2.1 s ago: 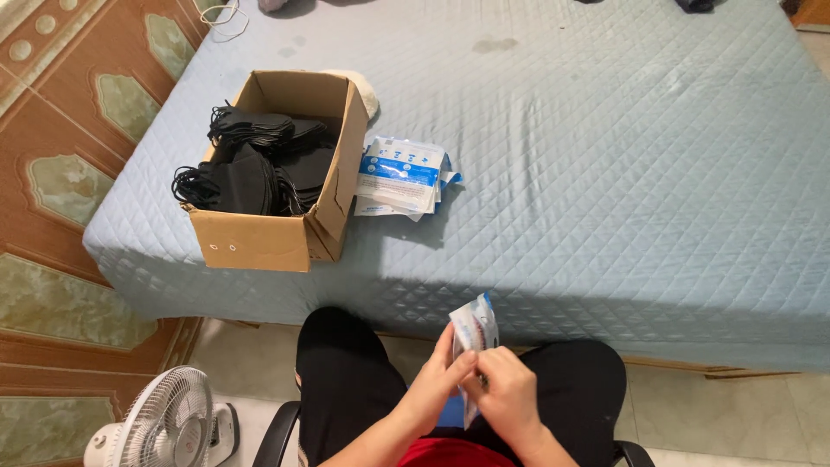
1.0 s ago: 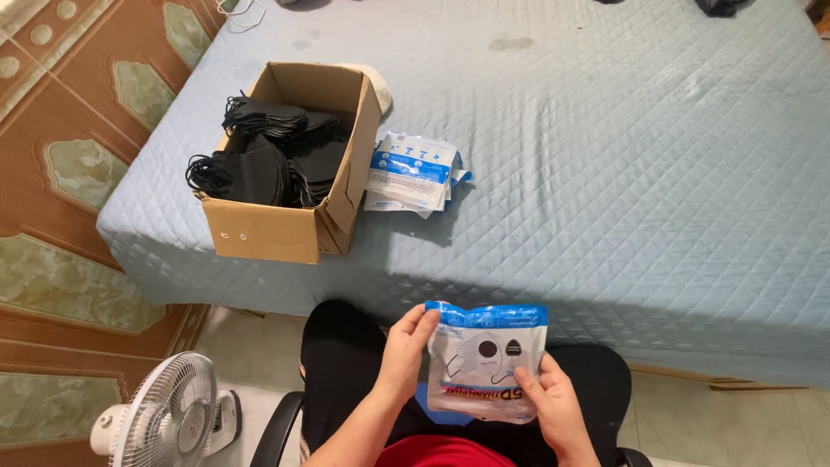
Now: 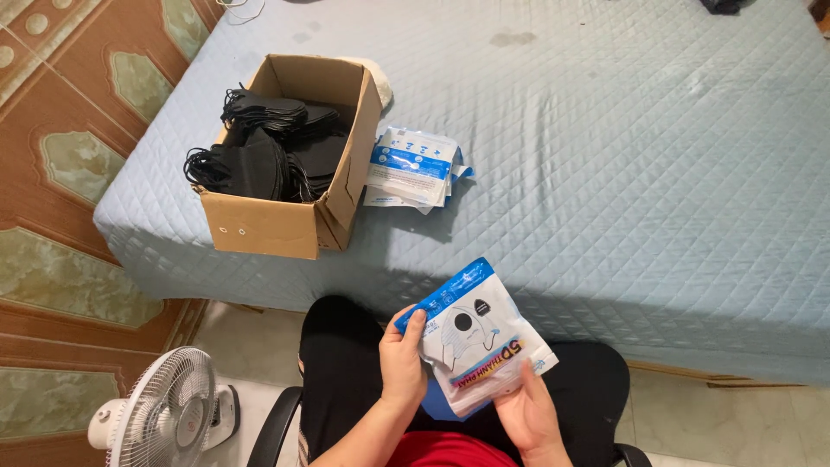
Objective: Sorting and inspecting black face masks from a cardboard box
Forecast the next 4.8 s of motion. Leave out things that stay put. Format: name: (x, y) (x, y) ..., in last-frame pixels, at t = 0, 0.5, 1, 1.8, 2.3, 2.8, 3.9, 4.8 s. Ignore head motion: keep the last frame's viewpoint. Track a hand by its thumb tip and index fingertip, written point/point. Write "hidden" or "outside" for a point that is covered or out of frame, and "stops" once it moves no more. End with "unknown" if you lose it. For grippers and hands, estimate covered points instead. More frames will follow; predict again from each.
white and blue 5D mask package: (475, 337) (483, 368) (494, 357) (733, 244) (756, 237) stops
stack of black face masks: (266, 112) (266, 112) (266, 112) (266, 112) (266, 112) (266, 112) (255, 42) (463, 319)
left hand: (420, 314)/(420, 310) (435, 315)/(438, 314) (441, 322)/(443, 320) (375, 325)/(382, 322) (354, 335)/(361, 331) (312, 253)/(312, 238) (244, 74)/(237, 30) (459, 324)/(443, 254)
right hand: (531, 361)/(513, 334) (520, 361)/(506, 351) (524, 352)/(509, 345) (719, 276)/(737, 262) unknown

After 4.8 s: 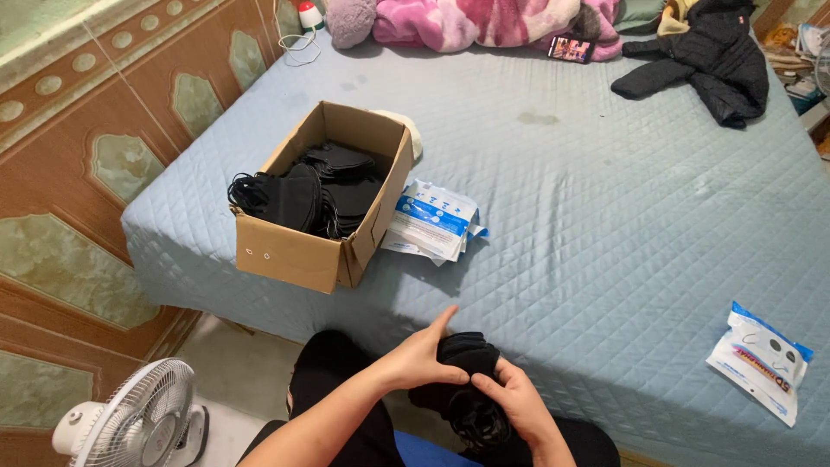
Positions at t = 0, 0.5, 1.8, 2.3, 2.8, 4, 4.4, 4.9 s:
stack of black face masks: (467, 374) (471, 331) (539, 319) (547, 321) (555, 321) (536, 321) stops
single black face mask: hidden hidden hidden (539, 293) (497, 291) (507, 272) stops
left hand: (464, 377)/(455, 305) (462, 329)/(465, 302) (518, 318)/(503, 295) (500, 294)/(499, 291) (466, 294)/(467, 286) (484, 295)/(483, 282) (506, 314)/(504, 296) (501, 306)/(504, 303)
right hand: (474, 377)/(467, 362) (520, 369)/(500, 376) (556, 313)/(533, 316) (558, 322)/(543, 317) (577, 325)/(562, 315) (552, 328)/(537, 319) stops

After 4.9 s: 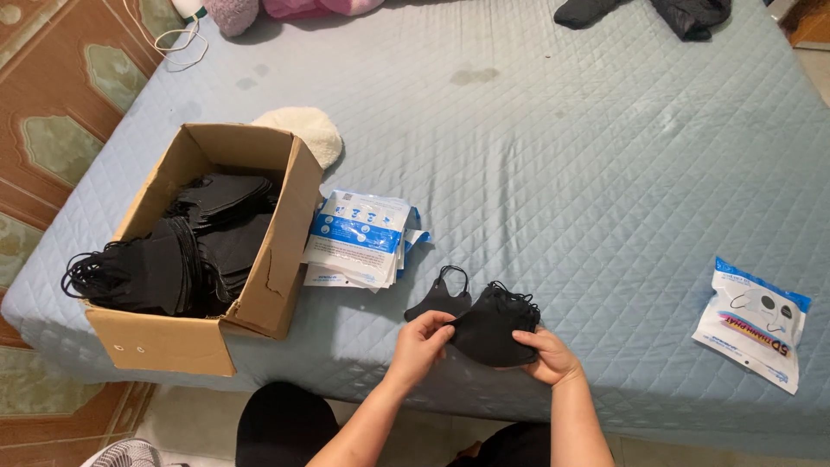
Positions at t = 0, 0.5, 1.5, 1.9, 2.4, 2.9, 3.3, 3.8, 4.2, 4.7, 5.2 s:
stack of black face masks: (499, 328) (516, 316) (508, 321) (506, 321) (506, 319) (515, 316) (514, 317) (513, 320) (501, 322) (487, 330) (498, 327)
single black face mask: hidden hidden hidden hidden hidden (439, 306) (441, 316) (441, 317) (434, 317) (426, 319) (426, 319)
left hand: (451, 330)/(453, 324) (413, 315)/(411, 307) (415, 316)/(418, 307) (471, 332)/(458, 306) (460, 329)/(458, 326) (406, 313)/(405, 304) (410, 317)/(412, 303) (410, 318)/(413, 304) (409, 316)/(406, 301) (433, 346)/(413, 298) (432, 344)/(414, 303)
right hand: (513, 335)/(500, 325) (532, 326)/(521, 312) (525, 329)/(512, 319) (521, 330)/(510, 318) (521, 329)/(510, 315) (529, 324)/(521, 311) (530, 326)/(522, 313) (529, 327)/(520, 314) (515, 329)/(505, 318) (501, 337)/(488, 330) (512, 333)/(499, 321)

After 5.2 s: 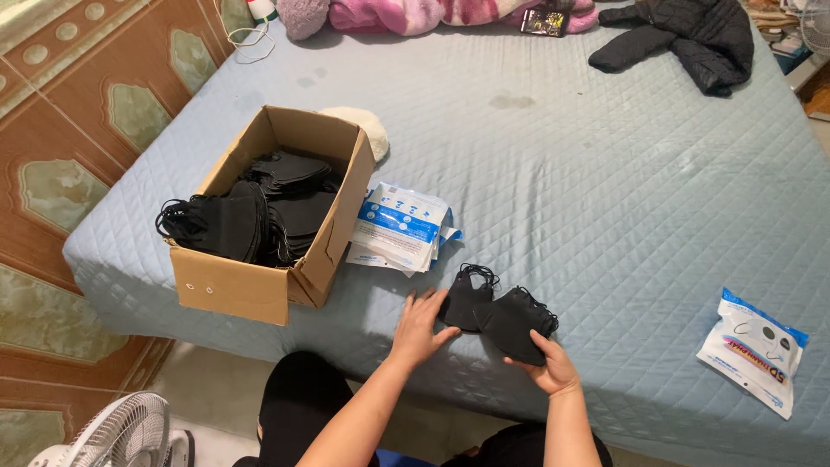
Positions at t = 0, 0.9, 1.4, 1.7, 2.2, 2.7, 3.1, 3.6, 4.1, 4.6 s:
stack of black face masks: (517, 326) (513, 325) (514, 324) (540, 316) (527, 322) (518, 323) (509, 324) (504, 330) (511, 331) (505, 335)
left hand: (458, 329)/(446, 290) (478, 323)/(474, 301) (467, 313)/(473, 308) (436, 300)/(439, 291) (440, 306)/(439, 290) (440, 312)/(438, 289) (462, 331)/(453, 284) (460, 332)/(453, 290) (457, 335)/(452, 292) (472, 329)/(463, 320)
right hand: (530, 331)/(518, 320) (521, 336)/(511, 325) (523, 336)/(513, 326) (542, 333)/(540, 321) (529, 334)/(524, 323) (522, 335)/(517, 324) (517, 335)/(509, 328) (513, 339)/(505, 332) (520, 342)/(516, 332) (512, 343)/(510, 331)

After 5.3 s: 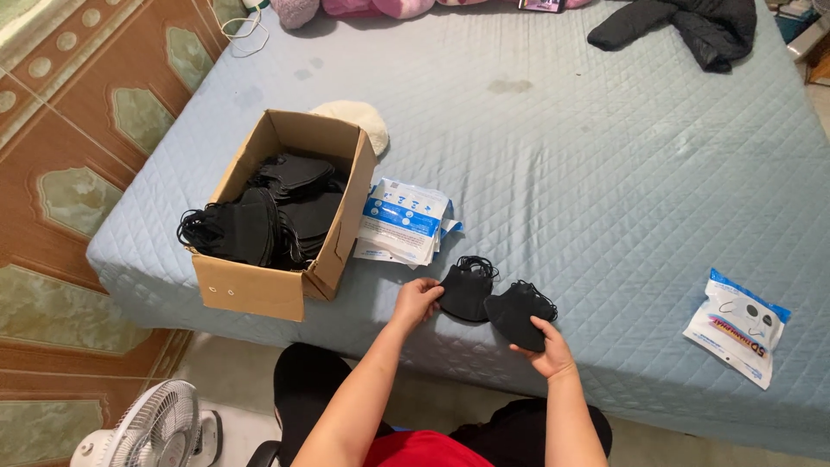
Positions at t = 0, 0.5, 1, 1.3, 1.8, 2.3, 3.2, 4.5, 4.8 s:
single black face mask: hidden hidden hidden hidden hidden hidden (494, 306) (466, 288) (466, 288)
left hand: (444, 289)/(441, 286) (447, 293)/(441, 281) (475, 308)/(469, 294) (477, 317)/(472, 302) (474, 319)/(472, 301) (474, 320)/(474, 303) (465, 298)/(467, 293) (439, 294)/(436, 281) (457, 299)/(458, 291)
right hand: (530, 317)/(523, 315) (519, 319)/(514, 316) (516, 319)/(512, 311) (513, 318)/(511, 312) (511, 318)/(510, 313) (512, 317)/(511, 312) (518, 315)/(513, 315) stops

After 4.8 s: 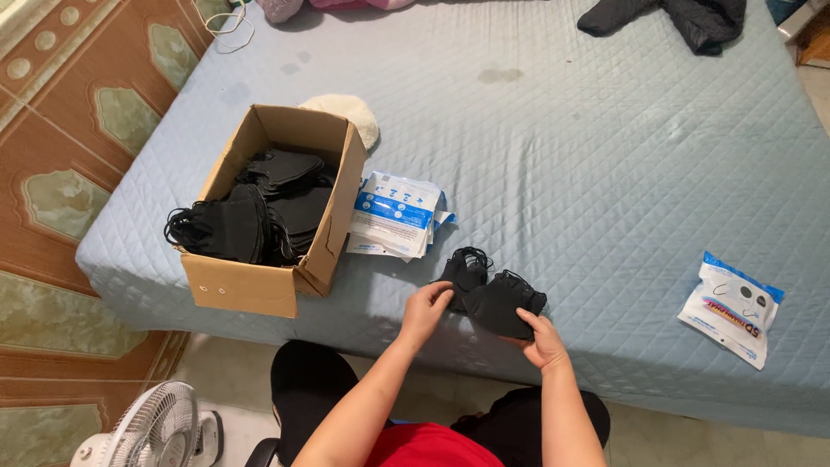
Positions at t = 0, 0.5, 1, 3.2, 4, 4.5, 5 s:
stack of black face masks: (504, 306) (504, 306) (531, 300) (513, 305) (505, 306) (532, 300) (518, 300)
left hand: (451, 292)/(452, 283) (466, 306)/(464, 301) (439, 283)/(439, 278) unknown
right hand: (515, 308)/(511, 306) (510, 308)/(506, 305) (536, 305)/(533, 302) (523, 311)/(517, 304) (510, 310)/(508, 304) (544, 300)/(531, 300) (529, 305)/(518, 298)

